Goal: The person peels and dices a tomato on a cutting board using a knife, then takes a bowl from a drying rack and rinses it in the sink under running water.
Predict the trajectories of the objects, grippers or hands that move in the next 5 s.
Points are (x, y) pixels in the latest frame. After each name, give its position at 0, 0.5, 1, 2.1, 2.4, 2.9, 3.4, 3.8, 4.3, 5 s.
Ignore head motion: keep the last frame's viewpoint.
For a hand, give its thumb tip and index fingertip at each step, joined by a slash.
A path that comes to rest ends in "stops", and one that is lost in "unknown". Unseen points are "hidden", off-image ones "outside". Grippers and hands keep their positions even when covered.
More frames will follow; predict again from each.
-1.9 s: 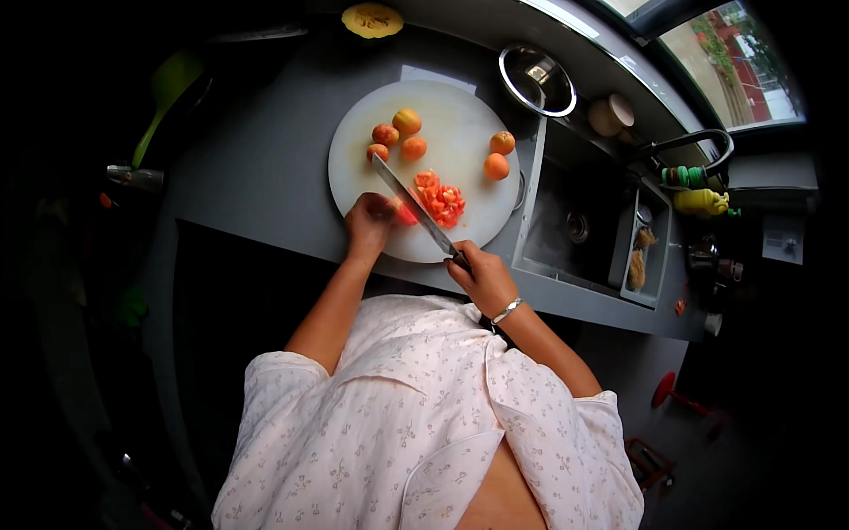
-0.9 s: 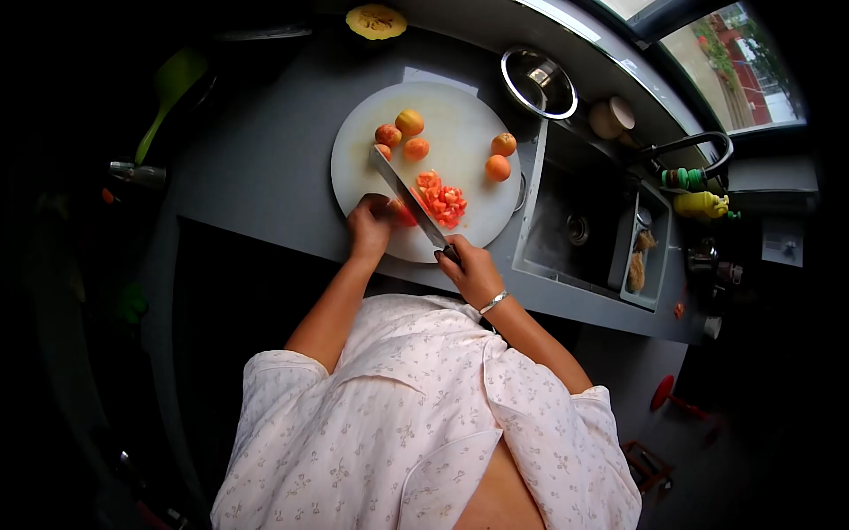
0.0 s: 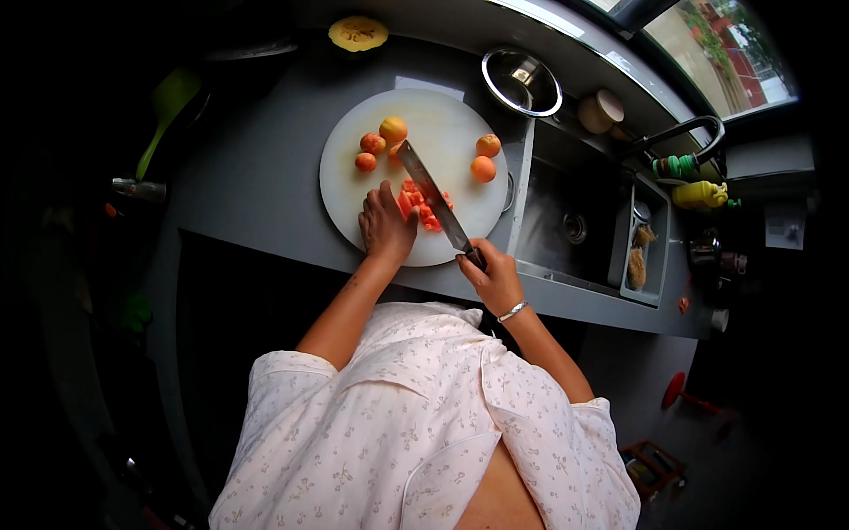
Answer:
cleaver with wooden handle: (435, 200) (447, 200) (455, 208) (413, 218) (408, 216) (416, 210) (402, 222) (406, 209) (395, 223) (421, 200)
tomato piece: (405, 207) (406, 206) (409, 203) (395, 206) (396, 205) (391, 209) (392, 211) (389, 215) stops
left hand: (414, 212)/(388, 183) (412, 217)/(402, 194) (399, 216)/(403, 198) (395, 218)/(394, 209) (394, 219)/(395, 210) (388, 230)/(382, 212) (385, 225)/(386, 216) (384, 228)/(384, 217) (383, 228)/(381, 222) (381, 226)/(378, 215)
right hand: (461, 259)/(466, 250) (473, 259)/(477, 249) (492, 262)/(493, 250) (450, 268)/(454, 254) (444, 268)/(452, 255) (449, 267)/(455, 255) (438, 273)/(445, 262) (437, 260)/(445, 250) (431, 272)/(439, 262) (449, 256)/(457, 246)

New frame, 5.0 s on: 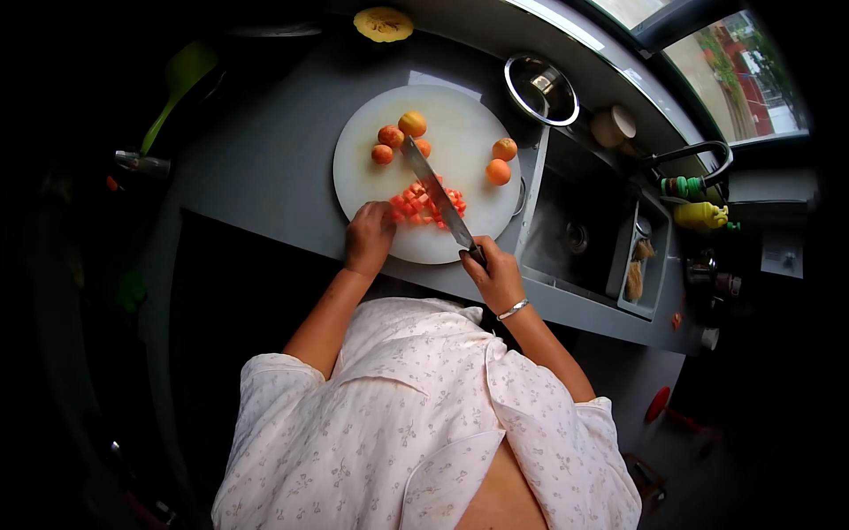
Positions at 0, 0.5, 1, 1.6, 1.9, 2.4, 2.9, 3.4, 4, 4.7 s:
cleaver with wooden handle: (439, 197) (451, 193) (428, 196) (425, 209) (427, 210) (411, 219) (413, 211) (423, 217) (440, 240) (507, 260)
pile of diced tomato: (428, 204) (437, 205) (425, 205) (444, 200) (439, 199) (439, 199) (439, 199) (442, 194) (444, 196) (434, 199)
left hand: (394, 220)/(392, 209) (423, 206)/(418, 197) (382, 192)/(375, 190) (383, 205)/(381, 201) (393, 208)/(390, 199) (387, 212)/(385, 206) (390, 209)/(394, 209) (348, 198)/(355, 187) (418, 187)/(428, 183) (381, 195)/(388, 187)
right hand: (463, 256)/(471, 247) (475, 257)/(483, 249) (458, 260)/(463, 253) (448, 262)/(455, 259) (449, 262)/(456, 259) (444, 273)/(449, 263) (442, 263)/(450, 253) (467, 269)/(474, 248) (482, 282)/(484, 267) (520, 296)/(519, 306)

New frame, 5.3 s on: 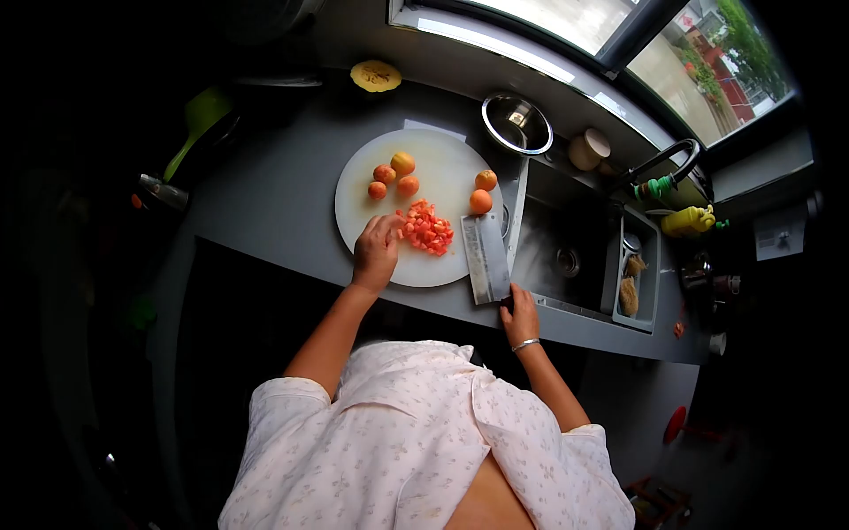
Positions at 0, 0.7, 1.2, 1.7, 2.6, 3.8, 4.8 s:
pull-out dish rack drawer: hidden hidden hidden hidden (316, 310) (303, 333) (305, 331)
white square bowl: hidden hidden hidden hidden hidden (285, 271) (315, 317)
left hand: (388, 238)/(401, 218) (312, 331)/(314, 323) (309, 311)/(314, 311) (332, 280)/(331, 277) (310, 319)/(311, 319) (307, 354)/(309, 356) (314, 360)/(309, 354)
right hand: (504, 309)/(512, 283) (485, 327)/(481, 312) (409, 361)/(397, 351) (374, 369)/(369, 360) (347, 362)/(341, 355) (302, 273)/(297, 259) (334, 324)/(336, 317)

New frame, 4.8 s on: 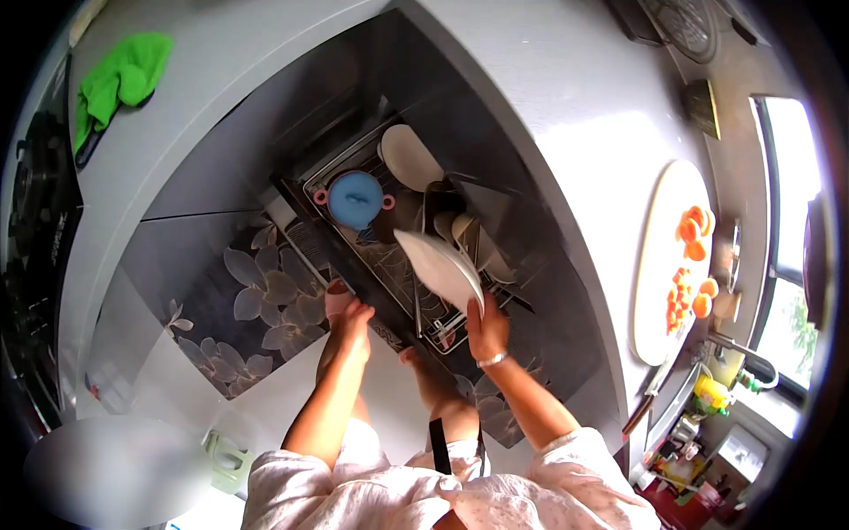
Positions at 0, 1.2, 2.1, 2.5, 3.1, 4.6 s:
white square bowl: (440, 270) (567, 404) (687, 434) (703, 429) (711, 403) (717, 370)
left hand: (370, 308)/(362, 292) (348, 369)/(357, 375) (684, 459)/(664, 449) (703, 441)/(691, 430) (712, 398)/(706, 398) (709, 384)/(704, 379)
right hand: (471, 303)/(476, 292) (563, 459)/(536, 455) (668, 462)/(642, 465) (682, 460)/(662, 455) (664, 473)/(659, 464) (723, 357)/(721, 353)

